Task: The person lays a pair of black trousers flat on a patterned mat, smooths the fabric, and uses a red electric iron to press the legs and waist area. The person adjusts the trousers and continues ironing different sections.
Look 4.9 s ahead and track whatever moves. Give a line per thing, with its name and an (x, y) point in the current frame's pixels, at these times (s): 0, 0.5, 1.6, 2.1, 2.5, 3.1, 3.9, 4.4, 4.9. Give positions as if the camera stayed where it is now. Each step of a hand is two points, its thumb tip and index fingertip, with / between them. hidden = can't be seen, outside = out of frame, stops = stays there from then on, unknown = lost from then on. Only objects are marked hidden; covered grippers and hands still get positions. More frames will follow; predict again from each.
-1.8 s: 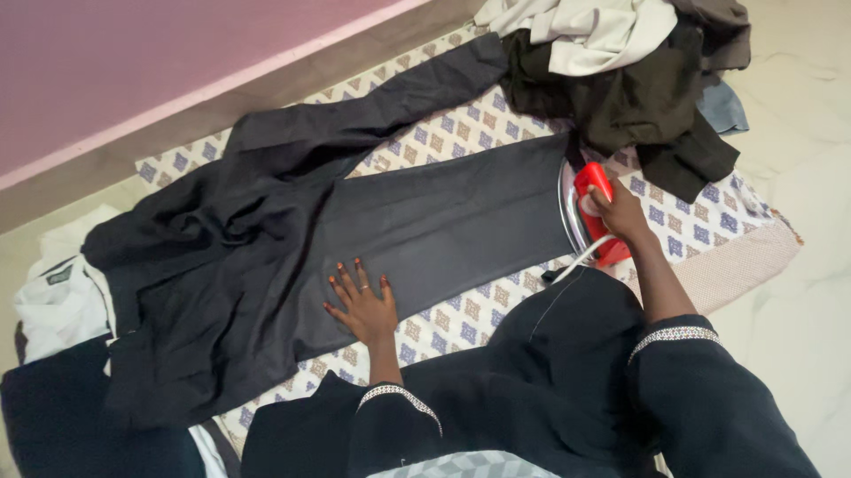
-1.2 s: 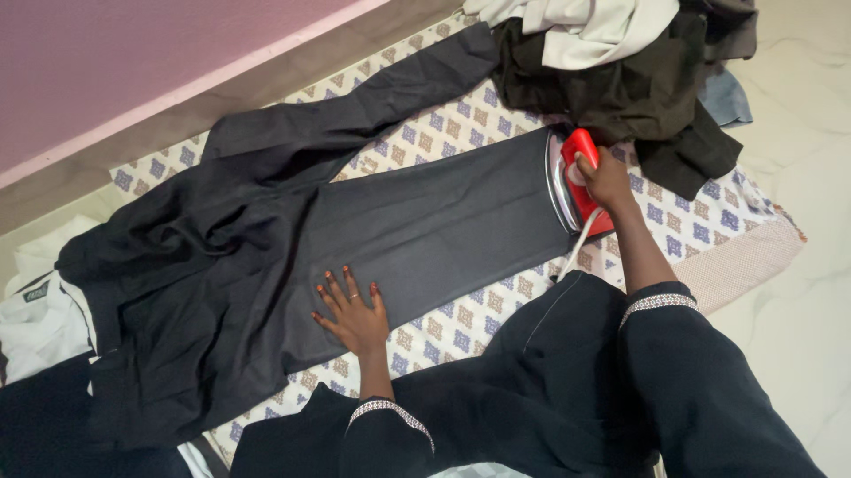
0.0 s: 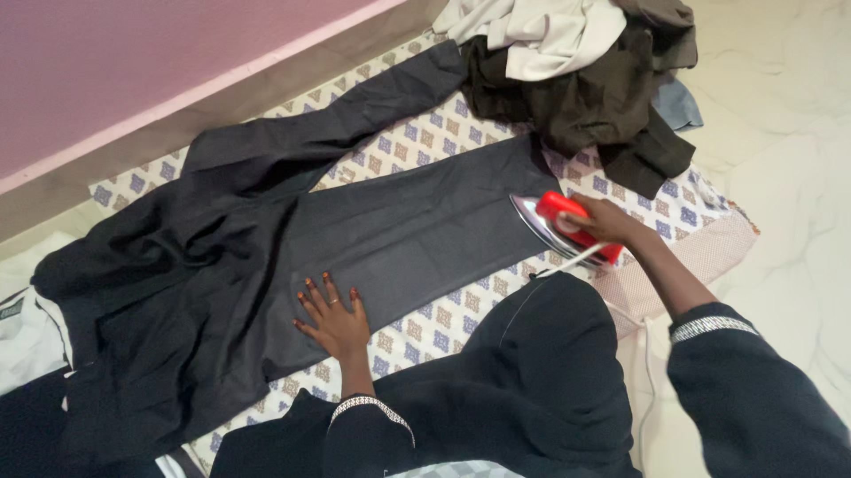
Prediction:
red electric iron: (572, 226) (543, 205) (520, 213) (458, 227) (441, 235) (496, 207) (517, 204) (536, 193) (549, 202)
left hand: (352, 290)/(323, 273) (352, 291)/(324, 273) (291, 276)/(265, 260) (290, 275)/(264, 260) (289, 275)/(264, 261) (291, 279)/(264, 264) (382, 249)/(359, 227) stops
right hand: (563, 217)/(566, 206) (539, 188)/(546, 171) (517, 216)/(514, 198) (434, 232)/(454, 214) (399, 236)/(421, 219) (450, 191)/(478, 187) (475, 184)/(504, 182) (508, 157)/(536, 164) (530, 169)/(556, 180)

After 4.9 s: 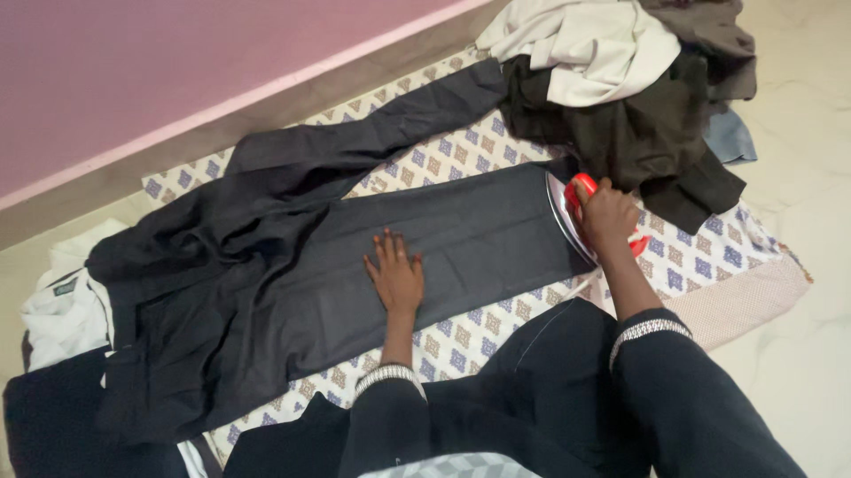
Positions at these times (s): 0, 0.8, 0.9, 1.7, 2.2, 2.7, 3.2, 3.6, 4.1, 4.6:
red electric iron: (590, 216) (604, 221) (613, 232) (704, 275) (685, 263) stops
black trousers: (299, 252) (299, 252) (299, 252) (299, 252) (307, 267) (311, 298) (314, 290) (320, 293) (314, 303) (319, 290)
left hand: (419, 255)/(397, 231) (458, 300)/(445, 273) (461, 301)/(445, 272) (357, 338)/(355, 302) (308, 342)/(311, 336) (341, 395)/(345, 389) (322, 335)/(328, 334) (245, 328)/(204, 314) (213, 355)/(171, 337) (329, 228)/(318, 209)
right hand: (575, 183)/(602, 196) (585, 188)/(612, 199) (595, 200)/(622, 200) (673, 236)/(715, 224) (570, 259)/(543, 242) (603, 287)/(609, 281) (549, 247)/(542, 236) (544, 254)/(549, 232) (587, 249)/(584, 233) (496, 228)/(486, 209)

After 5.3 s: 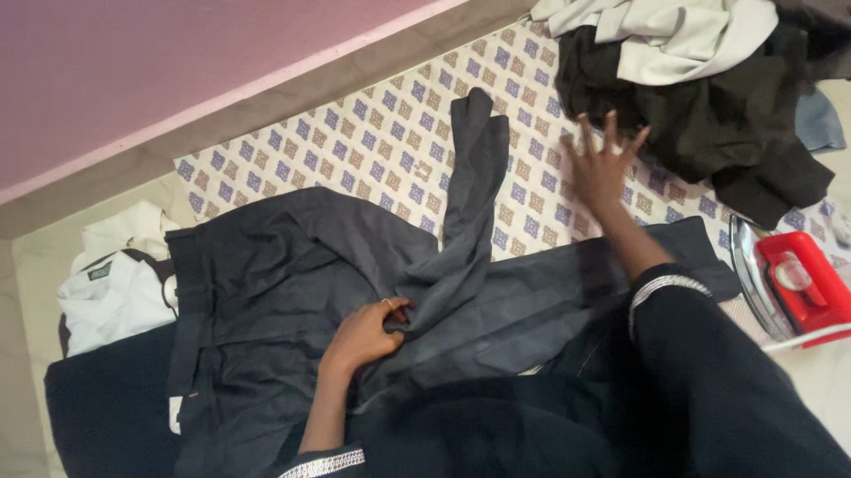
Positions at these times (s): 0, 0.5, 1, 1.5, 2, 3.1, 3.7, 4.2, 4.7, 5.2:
black trousers: (392, 299) (395, 288) (389, 300) (396, 291) (401, 288) (388, 272) (387, 277) (383, 295) (383, 289) (378, 299)
left hand: (396, 336)/(410, 306) (412, 331)/(419, 301) (387, 307)/(392, 296) (378, 215)/(384, 194) (319, 200)/(309, 185) (251, 221)/(237, 214) (380, 294)/(367, 265) (375, 348)/(385, 316) (388, 305)/(373, 286) (354, 319)/(359, 304)
right hand: (580, 154)/(564, 132) (619, 135)/(639, 122) (548, 151)/(540, 133) (643, 118)/(650, 107) (729, 150)/(718, 139) (668, 82)/(681, 59) (632, 186)/(667, 157) (640, 153)/(647, 120) (664, 112)/(662, 95) (707, 123)/(706, 115)

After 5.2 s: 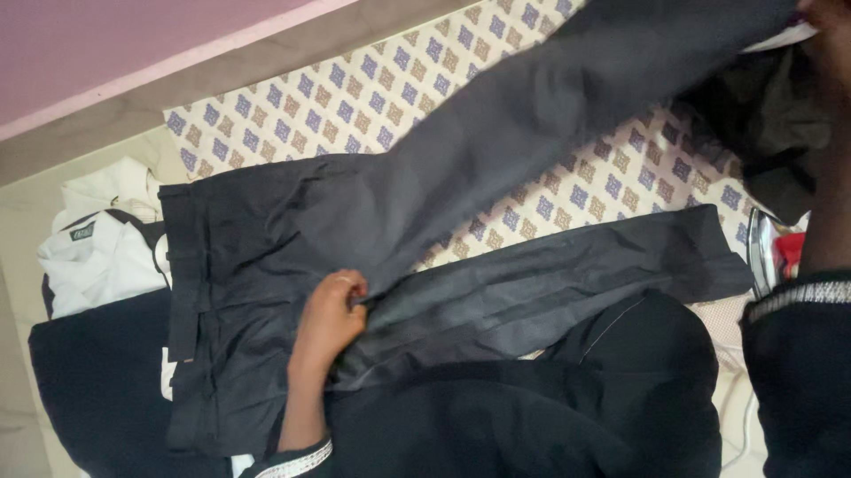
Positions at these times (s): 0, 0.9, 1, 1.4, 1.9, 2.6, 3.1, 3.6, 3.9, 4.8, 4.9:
red electric iron: (778, 255) (778, 255) (778, 255) (778, 255) (778, 255) (778, 255) outside (808, 222) (516, 247) (431, 237) (430, 238)
black trousers: (379, 279) (398, 281) (400, 276) (400, 273) (394, 279) (411, 252) stops
left hand: (354, 305)/(359, 289) (301, 203)/(308, 188) (271, 185)/(268, 161) (239, 164)/(226, 161) (321, 185)/(304, 159) (428, 231)/(403, 189) (468, 296)/(448, 258) (447, 310)/(417, 274) (454, 305)/(425, 275) (461, 298)/(430, 269) (461, 298)/(430, 269)
right hand: (744, 88)/(743, 78) (724, 98)/(723, 79) (693, 77)/(687, 58) (737, 51)/(743, 46) (580, 130)/(589, 92) (685, 178)/(722, 125) (830, 248)/outside (760, 202)/(764, 172) (526, 225)/(518, 197) (439, 243)/(424, 220) (440, 245)/(425, 223)

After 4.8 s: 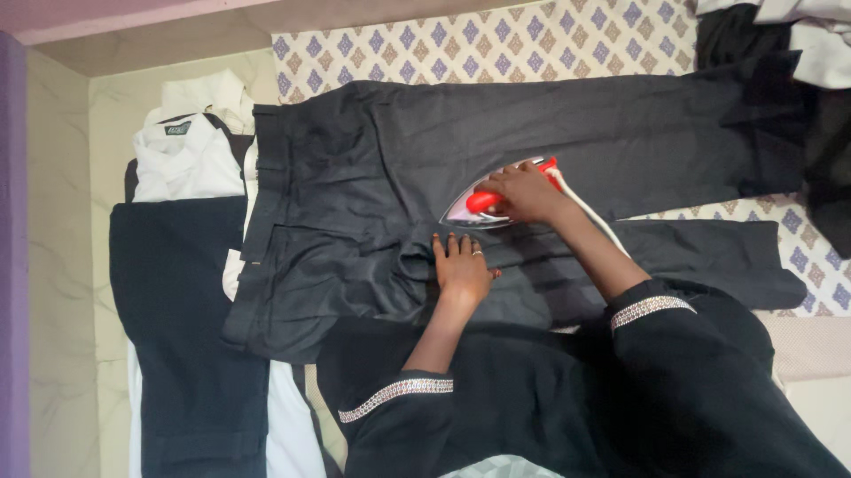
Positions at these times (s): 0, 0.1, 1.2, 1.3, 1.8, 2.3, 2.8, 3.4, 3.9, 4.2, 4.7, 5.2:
red electric iron: (503, 197) (500, 198) (587, 139) (591, 137) (507, 191) (513, 149) (534, 144) (568, 132) (606, 167) (613, 130) (648, 171) (674, 125)
left hand: (497, 272)/(471, 240) (497, 272)/(471, 240) (494, 268)/(476, 238) (497, 267)/(478, 241) (518, 270)/(500, 235) (515, 272)/(497, 239) (512, 271)/(496, 240) (510, 268)/(494, 240) (512, 269)/(494, 239) (510, 268)/(494, 238) (507, 269)/(491, 238) (503, 271)/(490, 240)
right hand: (488, 214)/(479, 190) (489, 216)/(478, 193) (574, 136)/(576, 107) (578, 128)/(583, 101) (493, 198)/(491, 166) (495, 128)/(518, 125) (521, 123)/(544, 118) (556, 106)/(582, 108) (598, 141)/(624, 141) (606, 101)/(634, 101) (646, 142)/(674, 145) (670, 95)/(703, 97)

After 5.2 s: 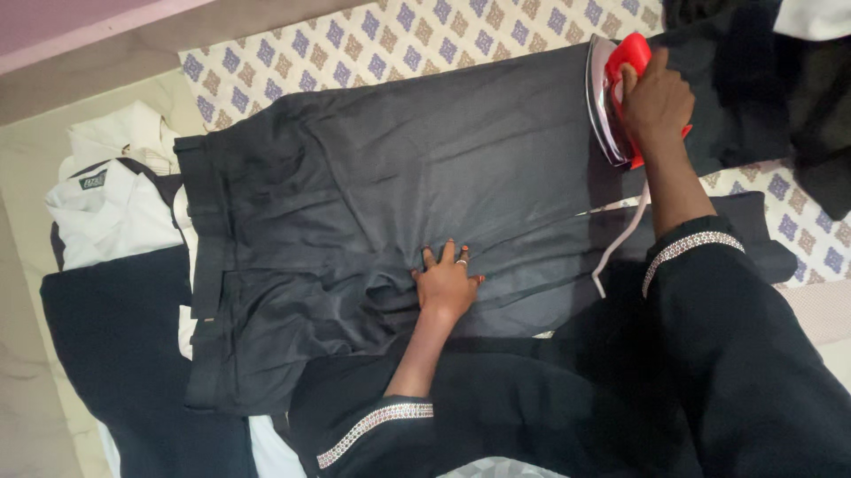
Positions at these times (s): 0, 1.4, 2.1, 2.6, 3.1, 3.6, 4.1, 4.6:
red electric iron: (633, 101) (699, 144) (703, 125) (716, 150) (675, 135) (483, 192) (408, 217) (450, 206)
left hand: (481, 280)/(463, 249) (479, 289)/(463, 254) (478, 285)/(463, 253) (480, 286)/(462, 254) (483, 286)/(464, 255) (486, 286)/(469, 247) (489, 280)/(477, 261) (345, 242)/(302, 226)
right hand: (625, 70)/(658, 68) (701, 106)/(736, 110) (704, 92)/(752, 84) (719, 111)/(757, 116) (670, 105)/(707, 103) (467, 200)/(482, 175) (393, 228)/(408, 202) (435, 218)/(450, 189)

